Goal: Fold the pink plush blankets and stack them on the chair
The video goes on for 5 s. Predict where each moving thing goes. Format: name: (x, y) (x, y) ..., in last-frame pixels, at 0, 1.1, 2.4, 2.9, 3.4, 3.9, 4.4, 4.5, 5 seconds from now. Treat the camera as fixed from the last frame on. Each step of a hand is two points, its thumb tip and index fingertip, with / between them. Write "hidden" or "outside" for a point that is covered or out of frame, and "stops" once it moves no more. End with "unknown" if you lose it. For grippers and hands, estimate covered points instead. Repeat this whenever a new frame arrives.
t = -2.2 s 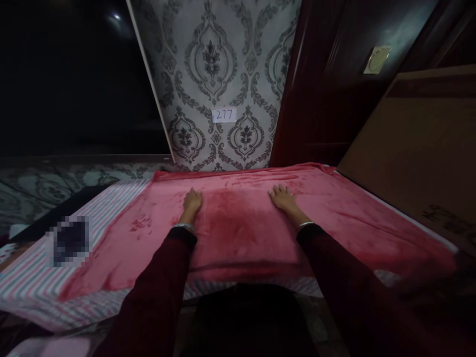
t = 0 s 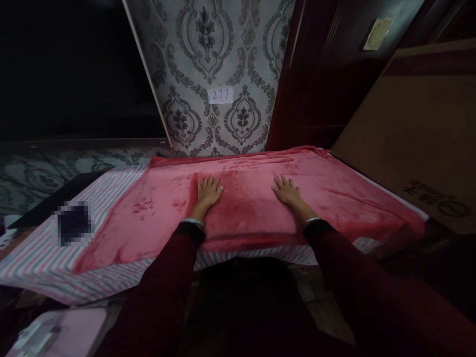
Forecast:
folded pink plush blanket: (243, 203) (243, 203) (243, 203) (236, 200) (236, 156) (240, 192) (238, 199) stops
left hand: (220, 186)/(216, 178) (196, 196)/(195, 185) (197, 177)/(190, 177) (198, 177)/(198, 175) unknown
right hand: (273, 185)/(274, 179) (273, 189)/(269, 184) (266, 173)/(271, 171) (272, 169)/(270, 172) (286, 142)/(289, 134) (291, 198)/(293, 191) (266, 183)/(264, 170) (249, 176)/(249, 164) (244, 179)/(244, 174)

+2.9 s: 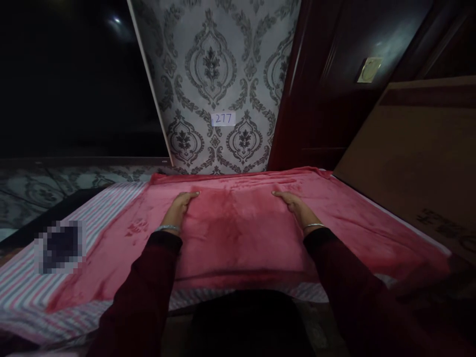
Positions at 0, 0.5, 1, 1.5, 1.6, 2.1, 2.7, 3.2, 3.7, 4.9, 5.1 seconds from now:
folded pink plush blanket: (237, 227) (237, 180) (241, 219) (239, 226) stops
right hand: (275, 193)/(273, 194) (289, 167)/(291, 159) (297, 227)/(298, 219) (269, 208)/(267, 194) (251, 199)/(251, 186) (246, 201)/(246, 195) (265, 199)/(266, 195) (236, 217)/(233, 204) (283, 227)/(283, 216) (254, 232)/(248, 219) (253, 235)/(247, 221)

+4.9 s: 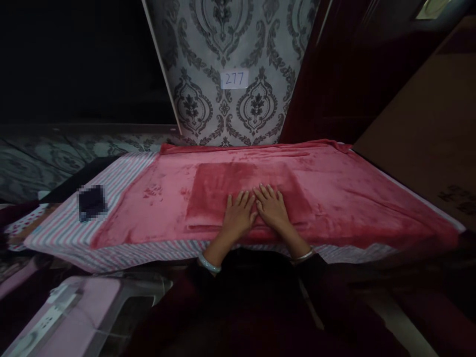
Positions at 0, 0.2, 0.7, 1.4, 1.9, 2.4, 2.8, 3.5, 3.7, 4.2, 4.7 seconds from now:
left hand: (256, 211)/(254, 196) (240, 211)/(236, 196) (215, 173)/(215, 165) (219, 168)/(214, 165) (209, 173)/(203, 166) (259, 203)/(256, 190) (213, 206)/(206, 192) (231, 172)/(228, 164) (225, 170)/(222, 164) (208, 180)/(202, 171) (196, 201)/(191, 191)
right hand: (259, 199)/(254, 187) (258, 201)/(253, 189) (246, 173)/(241, 164) (265, 170)/(265, 166) (289, 178)/(289, 170) (264, 195)/(261, 184) (264, 195)/(262, 185) (259, 170)/(261, 165) (261, 168)/(263, 165) (281, 180)/(285, 171) unknown

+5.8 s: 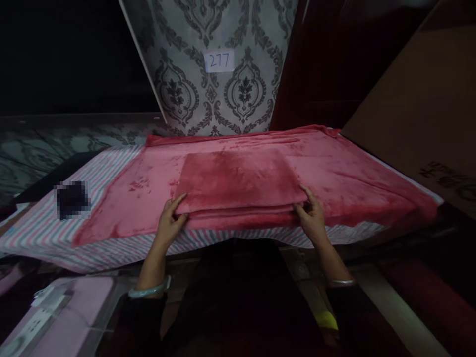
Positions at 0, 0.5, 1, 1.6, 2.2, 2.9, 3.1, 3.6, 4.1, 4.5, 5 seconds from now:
left hand: (186, 212)/(187, 195) (175, 216)/(182, 203) (239, 192)/(237, 175) (242, 198)/(239, 181) (238, 216)/(238, 199) (239, 219)/(242, 204) (230, 200)/(239, 197) (232, 165)/(235, 160) (233, 171)/(235, 160) (253, 163)/(259, 159) (255, 169)/(260, 161)
right hand: (294, 203)/(298, 185) (300, 208)/(294, 199) (249, 186)/(249, 169) (246, 193)/(246, 179) (244, 196)/(236, 186) (232, 195)/(226, 184) (238, 201)/(227, 192) (226, 180)/(222, 175) (231, 214)/(222, 199) (255, 182)/(246, 172) (260, 214)/(250, 198)

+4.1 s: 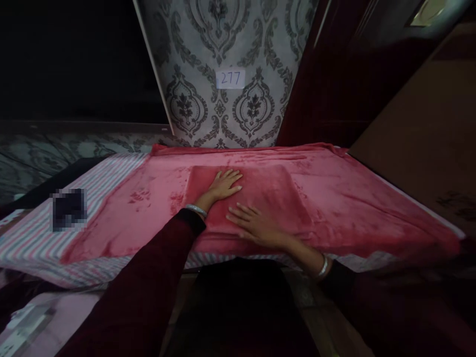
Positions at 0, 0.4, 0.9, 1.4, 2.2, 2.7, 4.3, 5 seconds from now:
left hand: (239, 188)/(241, 176) (261, 181)/(266, 177) (262, 187)/(267, 178) (240, 219)/(244, 203) (203, 219)/(207, 204) (239, 237)/(244, 216) (180, 222)/(180, 210) (189, 207)/(180, 193)
right hand: (236, 236)/(226, 218) (262, 202)/(253, 191) (266, 238)/(256, 219) (267, 248)/(260, 227) (291, 225)/(283, 210) (258, 233)/(253, 214) (319, 230)/(318, 213) (302, 212)/(304, 198)

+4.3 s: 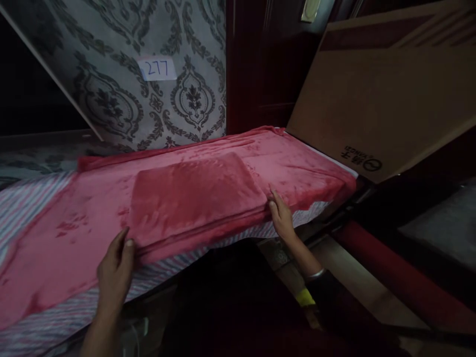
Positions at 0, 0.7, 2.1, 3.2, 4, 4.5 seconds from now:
left hand: (132, 240)/(131, 227) (141, 221)/(128, 208) (157, 222)/(166, 214) (153, 181)/(159, 180) (198, 176)/(203, 171) (235, 169)/(240, 165)
right hand: (269, 203)/(268, 189) (255, 192)/(256, 179) (151, 205)/(145, 193) (155, 264)/(134, 251) (204, 246)/(188, 232) (225, 201)/(216, 189)

